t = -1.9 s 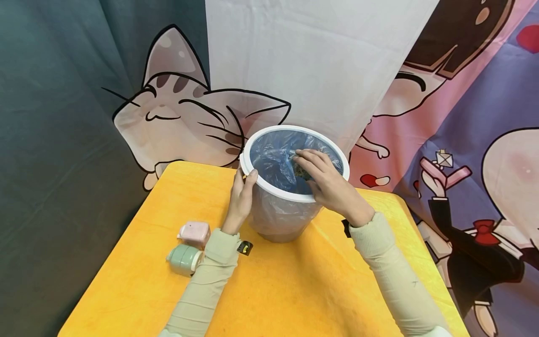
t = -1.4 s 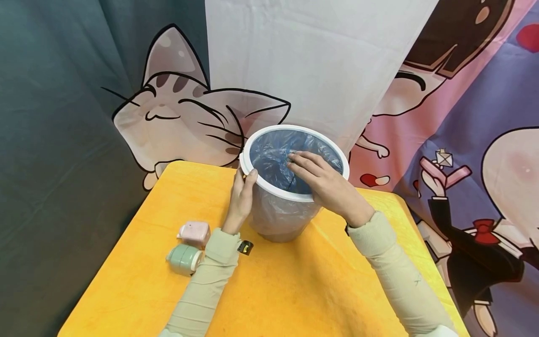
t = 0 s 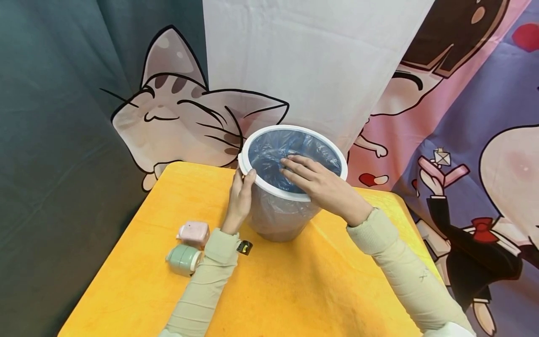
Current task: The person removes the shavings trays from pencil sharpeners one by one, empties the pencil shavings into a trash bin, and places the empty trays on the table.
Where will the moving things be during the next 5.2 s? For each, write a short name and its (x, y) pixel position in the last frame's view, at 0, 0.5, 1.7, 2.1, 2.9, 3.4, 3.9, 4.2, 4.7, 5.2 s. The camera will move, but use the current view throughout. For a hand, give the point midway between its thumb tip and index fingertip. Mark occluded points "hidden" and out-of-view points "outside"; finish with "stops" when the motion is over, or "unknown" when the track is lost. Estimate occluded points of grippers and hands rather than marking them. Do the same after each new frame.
smoky gray shavings tray: hidden hidden (301, 166) (303, 165) (313, 159) (315, 159) (322, 160) (329, 163) (341, 165) (349, 167)
right hand: (291, 177) (294, 175) (305, 169) (310, 166) (322, 158) (326, 158) (334, 159) (342, 161) (353, 164) (361, 166)

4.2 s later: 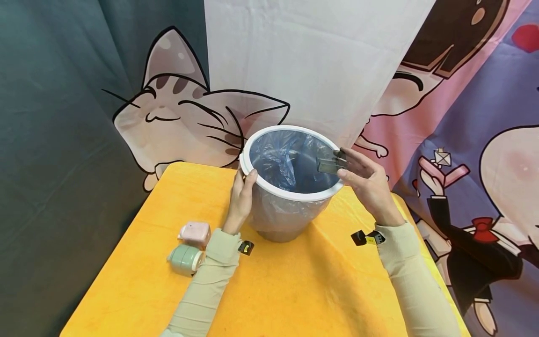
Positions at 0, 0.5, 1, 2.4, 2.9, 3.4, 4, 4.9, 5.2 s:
smoky gray shavings tray: (330, 163) (342, 165) (350, 167) (362, 180) (362, 184) (358, 191) (353, 203) (346, 217) (342, 222)
right hand: (343, 161) (354, 164) (362, 166) (377, 181) (376, 185) (371, 192) (365, 205) (356, 219) (352, 224)

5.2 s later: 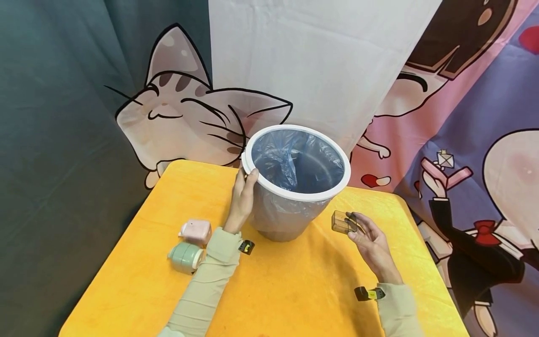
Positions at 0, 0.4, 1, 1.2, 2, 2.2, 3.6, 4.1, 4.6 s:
smoky gray shavings tray: (344, 223) (340, 229) (334, 236) (332, 239) (322, 247) (318, 250) (285, 257) (273, 259) (261, 258)
right hand: (353, 225) (349, 232) (343, 240) (340, 242) (330, 251) (325, 254) (291, 261) (278, 261) (266, 261)

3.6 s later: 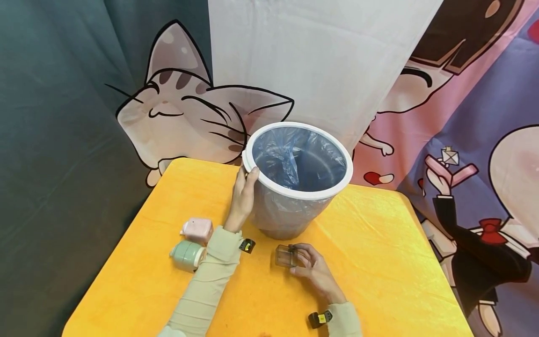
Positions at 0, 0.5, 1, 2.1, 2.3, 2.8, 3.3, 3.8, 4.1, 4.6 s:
smoky gray shavings tray: (286, 256) (274, 258) (263, 256) (245, 263) (244, 263) (244, 266) stops
left hand: (250, 161) (251, 162) (252, 163) (252, 164) (252, 164) (251, 164) (251, 164) (252, 164) (253, 166) (240, 175)
right hand: (293, 260) (280, 260) (267, 260) (249, 264) (249, 265) (247, 268) (246, 270) (247, 271) (246, 270) (246, 264)

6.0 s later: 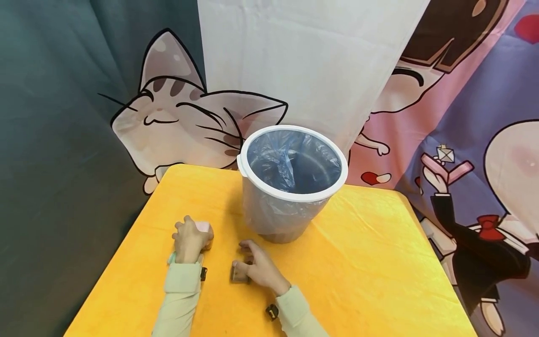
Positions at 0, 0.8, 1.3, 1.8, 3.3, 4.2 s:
pink pencil sharpener: (198, 234) (217, 235) (227, 240) (226, 240) (226, 239) (209, 234)
clear shavings tray: hidden (227, 240) (237, 246) stops
left hand: (197, 229) (216, 229) (228, 238) (228, 237) (227, 236) (210, 228)
right hand: (234, 255) (231, 249) (230, 249) (230, 250) (232, 250) (243, 249)

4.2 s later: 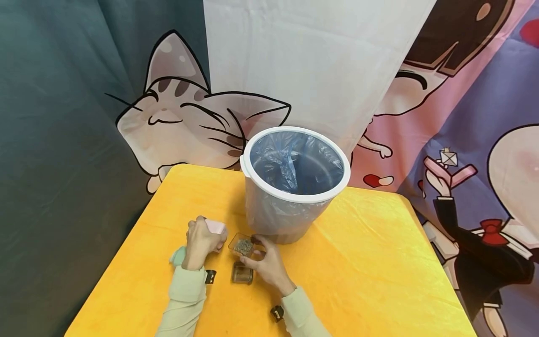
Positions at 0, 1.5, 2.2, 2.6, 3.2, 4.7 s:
pink pencil sharpener: (211, 234) (198, 235) stops
clear shavings tray: (241, 246) (252, 254) (259, 256) (264, 258) (271, 259) (277, 263)
left hand: (212, 227) (198, 233) (201, 232) (203, 233) (205, 223) (243, 165)
right hand: (245, 249) (256, 257) (264, 259) (270, 260) (276, 261) (283, 265)

